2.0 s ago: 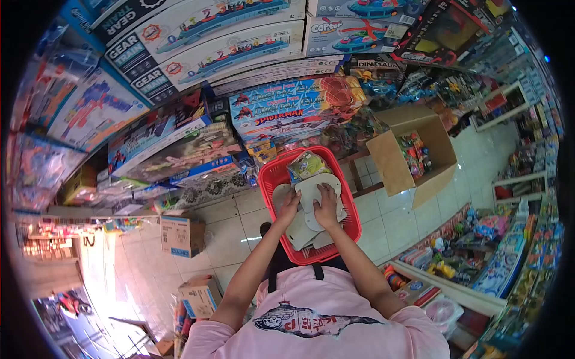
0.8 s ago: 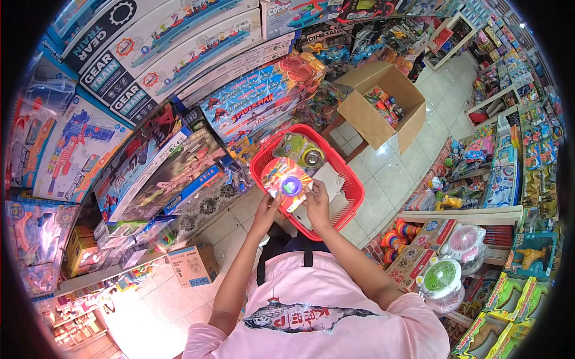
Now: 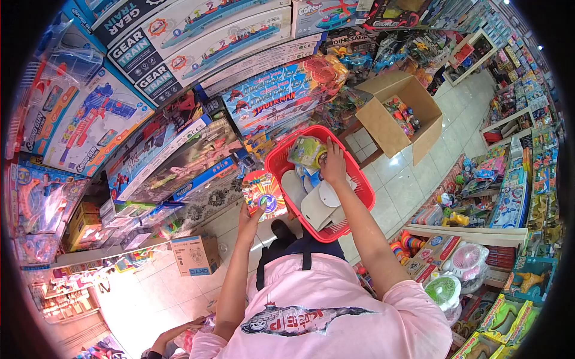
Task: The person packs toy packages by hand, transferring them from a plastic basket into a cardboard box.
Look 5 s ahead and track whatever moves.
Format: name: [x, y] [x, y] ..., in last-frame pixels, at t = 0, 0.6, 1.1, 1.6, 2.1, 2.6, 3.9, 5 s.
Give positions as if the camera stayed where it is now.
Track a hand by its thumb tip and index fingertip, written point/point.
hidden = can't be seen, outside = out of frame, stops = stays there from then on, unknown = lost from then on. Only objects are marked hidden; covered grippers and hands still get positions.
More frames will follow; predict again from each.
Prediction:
red starburst pack with purple yo-yo: [264, 196] [269, 193] [306, 190] [373, 201] [393, 190] [382, 135] [386, 126] [393, 126]
green pack with silver yo-yo: [308, 153] [327, 179] [362, 204] [427, 227] [443, 214] [447, 157] [404, 128] [404, 129]
left hand: [264, 205]/[258, 196] [267, 205]/[261, 195] [308, 201]/[302, 188] [386, 211]/[379, 200] [409, 199]/[401, 190] [398, 136]/[389, 129] [407, 117]/[394, 117] [406, 114]/[397, 111]
right hand: [325, 159]/[330, 144] [340, 175]/[339, 169] [373, 205]/[377, 190] [433, 215]/[427, 214] [448, 210]/[442, 207] [447, 157]/[445, 154] [408, 132]/[404, 131] [405, 118]/[402, 117]

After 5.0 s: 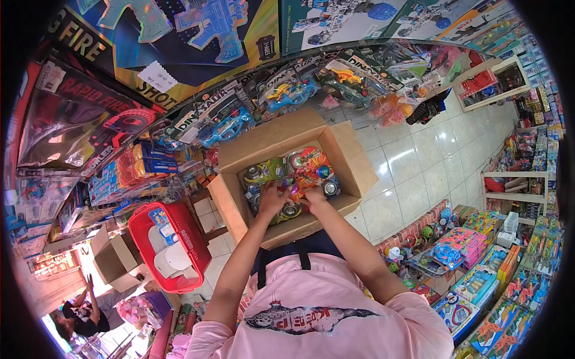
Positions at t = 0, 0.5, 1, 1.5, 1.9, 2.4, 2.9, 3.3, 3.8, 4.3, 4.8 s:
red starburst pack with blue yo-yo: [178, 257] [178, 257] [178, 257] [178, 257] [178, 257] [178, 257] [178, 257] [178, 257] [185, 252] [167, 261] [132, 258]
left hand: [290, 190]/[280, 183] [268, 197]/[261, 184] [249, 232]/[247, 226] [242, 258]/[239, 250] [238, 289]/[235, 281] [202, 286]/[198, 284] [174, 272]/[172, 271] [135, 235]/[137, 232] [144, 246]/[138, 234] [140, 257]/[137, 243] [125, 247]/[136, 246]
right hand: [302, 187]/[304, 181] [294, 199]/[305, 197] [299, 251]/[307, 246] [298, 304]/[298, 303] [266, 313]/[265, 313] [260, 313]/[259, 314] [243, 300]/[241, 302] [216, 290]/[218, 288] [183, 262]/[196, 267] [171, 269]/[174, 270] [140, 276]/[135, 271]

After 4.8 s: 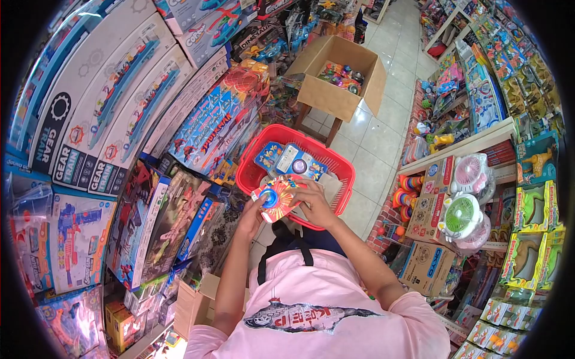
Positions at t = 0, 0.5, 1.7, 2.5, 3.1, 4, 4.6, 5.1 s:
red starburst pack with blue yo-yo: [276, 197] [263, 206] [289, 187] [383, 179] [382, 157] [329, 126] [386, 138] [423, 123]
blue and orange patterned pack with metal yo-yo: [310, 195] [300, 197] [336, 195] [410, 183] [418, 161] [351, 92] [368, 105] [405, 97]
left hand: [257, 193]/[268, 191] [260, 219]/[256, 211] [284, 202]/[282, 194] [391, 189]/[380, 178] [390, 164]/[381, 160] [339, 126]/[329, 131] [393, 132]/[388, 141] [427, 117]/[424, 125]
right hand: [302, 204]/[293, 199] [309, 212]/[298, 196] [353, 178]/[339, 179] [420, 180]/[412, 179] [428, 157]/[419, 154] [360, 88]/[349, 88] [368, 97]/[357, 104] [399, 93]/[397, 101]

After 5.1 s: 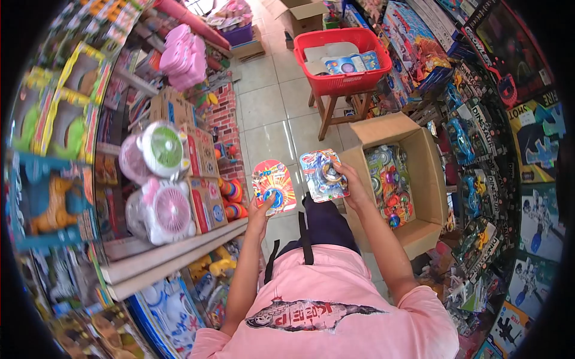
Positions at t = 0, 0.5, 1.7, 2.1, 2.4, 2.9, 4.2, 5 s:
red starburst pack with blue yo-yo: [273, 188] [282, 254] [353, 248] [365, 243] [400, 218] [403, 210] [398, 207] [398, 207]
blue and orange patterned pack with metal yo-yo: [324, 175] [321, 258] [379, 216] [379, 217] [383, 218] [388, 219] stops
left hand: [273, 196]/[269, 189] [282, 261]/[280, 252] [354, 256]/[345, 249] [367, 249]/[357, 242] [402, 225]/[390, 215] [401, 219]/[387, 208] [301, 262]/[301, 260] [279, 282]/[276, 281]
right hand: [336, 165]/[329, 163] [330, 263]/[331, 247] [381, 221]/[382, 207] [385, 222]/[392, 210] [407, 202]/[406, 214] [401, 217]/[398, 208] [335, 248]/[334, 243] [321, 232]/[328, 232]

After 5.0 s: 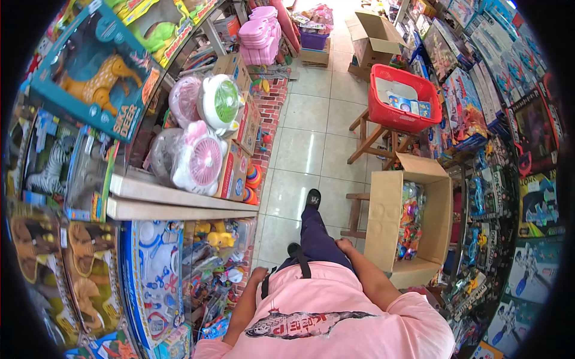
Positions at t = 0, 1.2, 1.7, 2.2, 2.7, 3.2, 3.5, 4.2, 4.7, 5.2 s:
large blue YoYo pack with purple yo-yo: [403, 104] [403, 104] [403, 104] [403, 111] [417, 81] [380, 63] [367, 67] [366, 68] [351, 68] [336, 76]
small blue yo-yo pack with beige back: [383, 96] [383, 96] [383, 96] [383, 96] [383, 96] [384, 101] [384, 104] [395, 80] [384, 70] [376, 75]
left hand: [270, 276]/[266, 274] [287, 135]/[284, 138] [353, 62]/[353, 66] [396, 96]/[396, 97] [394, 73]/[392, 76] [384, 57]/[377, 55] [372, 61]/[366, 60] [368, 60]/[364, 61] [350, 61]/[348, 64] [336, 70]/[334, 71]
right hand: [332, 240]/[337, 243] [360, 168]/[358, 173] [422, 111]/[422, 111] [412, 112]/[419, 115] [429, 86]/[429, 88] [392, 73]/[388, 74] [379, 96]/[387, 106] [401, 77]/[397, 79] [392, 66]/[382, 66] [386, 71]/[374, 74]

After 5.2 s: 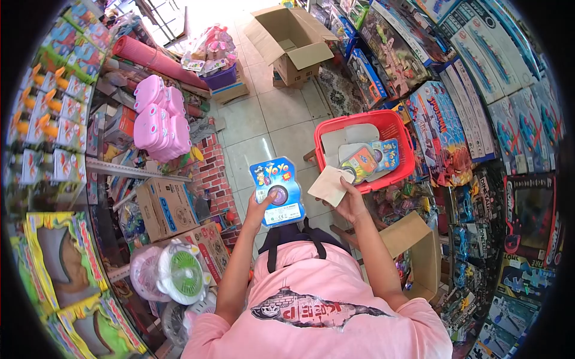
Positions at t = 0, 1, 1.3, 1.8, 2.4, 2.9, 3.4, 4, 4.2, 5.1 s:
large blue YoYo pack with purple yo-yo: [277, 192] [279, 301] [291, 321] [314, 327] [369, 320] [379, 321] [410, 306] [395, 287] [397, 288] [396, 292]
small blue yo-yo pack with beige back: [331, 185] [325, 285] [331, 322] [351, 332] [410, 294] [396, 277] hidden hidden hidden hidden
left hand: [274, 194]/[272, 187] [276, 305]/[272, 296] [288, 324]/[285, 315] [311, 329]/[309, 320] [367, 322]/[363, 315] [378, 324]/[373, 318] [411, 310]/[405, 302] [390, 292]/[378, 286] [391, 293]/[380, 286] [331, 322]/[330, 320]
right hand: [344, 177]/[327, 177] [334, 285]/[321, 281] [339, 322]/[323, 319] [361, 332]/[355, 327] [412, 300]/[414, 286] [398, 282]/[404, 268] [421, 290]/[412, 288] [398, 288]/[404, 276] [402, 291]/[409, 277] [354, 317]/[353, 313]

